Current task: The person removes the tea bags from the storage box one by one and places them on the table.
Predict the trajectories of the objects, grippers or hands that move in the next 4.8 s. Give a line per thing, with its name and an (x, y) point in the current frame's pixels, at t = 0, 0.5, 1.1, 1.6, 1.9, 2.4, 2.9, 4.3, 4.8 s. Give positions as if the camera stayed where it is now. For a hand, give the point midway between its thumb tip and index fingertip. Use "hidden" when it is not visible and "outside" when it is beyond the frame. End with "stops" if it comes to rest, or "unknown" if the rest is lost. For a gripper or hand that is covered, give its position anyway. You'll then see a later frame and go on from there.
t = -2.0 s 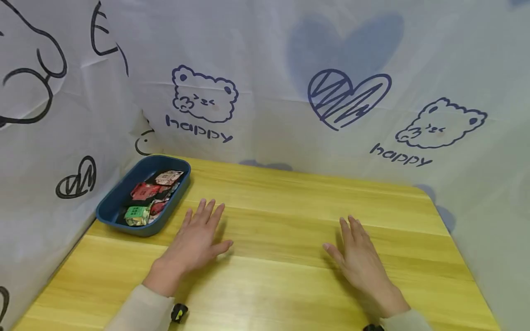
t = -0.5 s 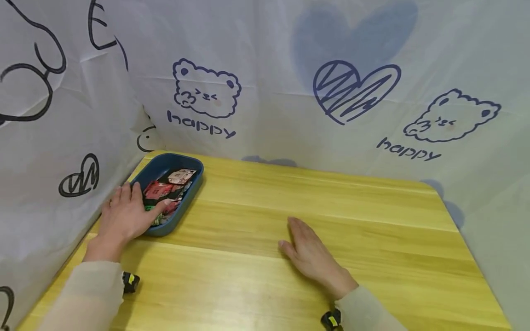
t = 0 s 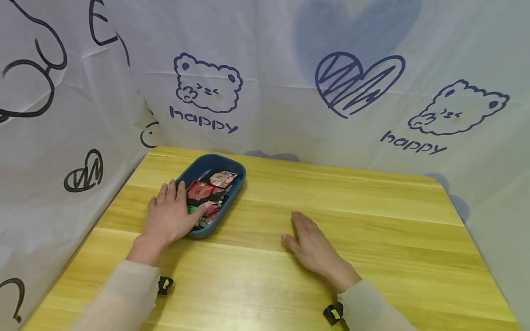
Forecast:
blue storage box: (209, 195) (246, 201) (264, 207) (265, 206) (265, 207) (261, 204) stops
beige and black tea bag: (220, 178) (220, 178) (220, 178) (220, 178) (220, 178) (268, 188) (264, 188) (269, 194) (303, 168)
left hand: (197, 190) (231, 196) (250, 207) (246, 212) (246, 213) unknown
right hand: (286, 220) (284, 216) (284, 209) (285, 207) (288, 196) (270, 183) (266, 192) (270, 182) (304, 164)

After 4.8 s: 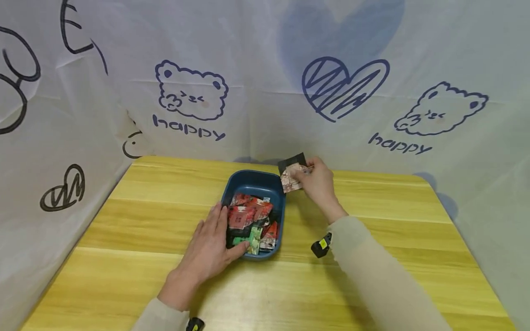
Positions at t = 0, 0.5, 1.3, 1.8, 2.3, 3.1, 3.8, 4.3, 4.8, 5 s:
beige and black tea bag: (293, 173) (305, 187) (303, 191) stops
right hand: (294, 168) (307, 183) (307, 186) (305, 188) (306, 186) (260, 183) (241, 207) (241, 210) (243, 203) (243, 201)

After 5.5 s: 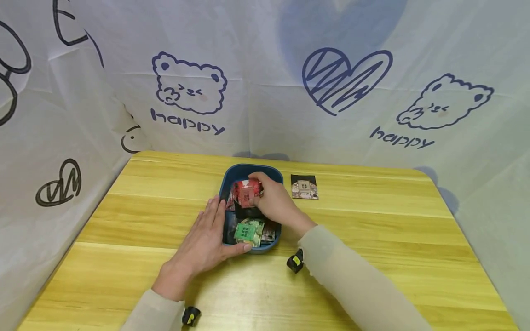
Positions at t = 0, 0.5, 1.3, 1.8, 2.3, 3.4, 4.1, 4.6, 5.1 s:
red and black tea bag: (248, 197) (291, 178) (340, 184) (337, 186) stops
right hand: (249, 185) (291, 170) (340, 176) (338, 177) (334, 178) (334, 181) (322, 174) (278, 186) (251, 209)

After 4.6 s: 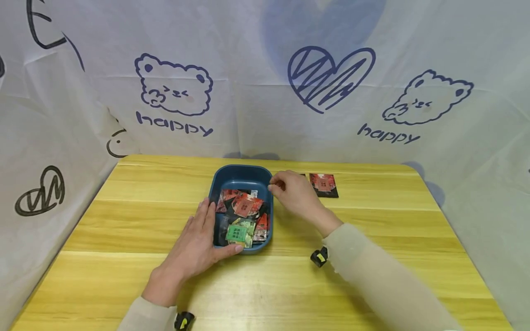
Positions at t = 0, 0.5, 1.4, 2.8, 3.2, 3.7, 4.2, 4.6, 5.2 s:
green and black tea bag: (238, 233) (238, 233) (236, 230) (249, 200) (278, 188) (325, 183) (358, 189) (357, 189) (352, 187)
right hand: (268, 185) (241, 210) (240, 223) (252, 200) (283, 190) (327, 175) (353, 177) (351, 176) (347, 177)

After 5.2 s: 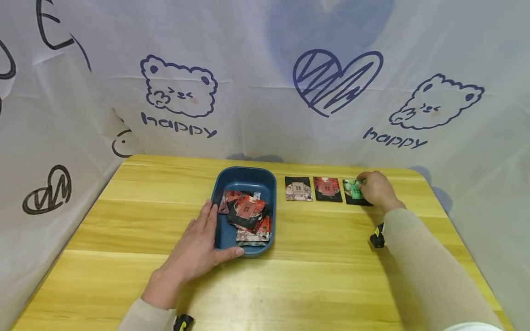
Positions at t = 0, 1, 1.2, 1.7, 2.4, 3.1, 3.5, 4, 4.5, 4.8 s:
right hand: (352, 181) (350, 181) (350, 181) (351, 179) (319, 172) (257, 188) (247, 199) (245, 203) (247, 209) (244, 208)

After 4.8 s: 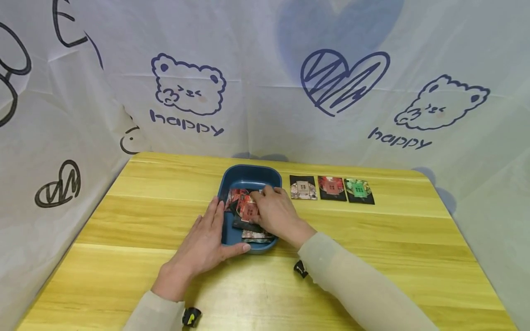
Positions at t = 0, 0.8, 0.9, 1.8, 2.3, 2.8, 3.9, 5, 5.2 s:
orange-red and black tea bag: (247, 211) (250, 205) (251, 203) (270, 198) (295, 195) (364, 186) (385, 193) stops
right hand: (250, 206) (251, 194) (253, 190) (274, 183) (299, 180) (366, 174) (389, 181) stops

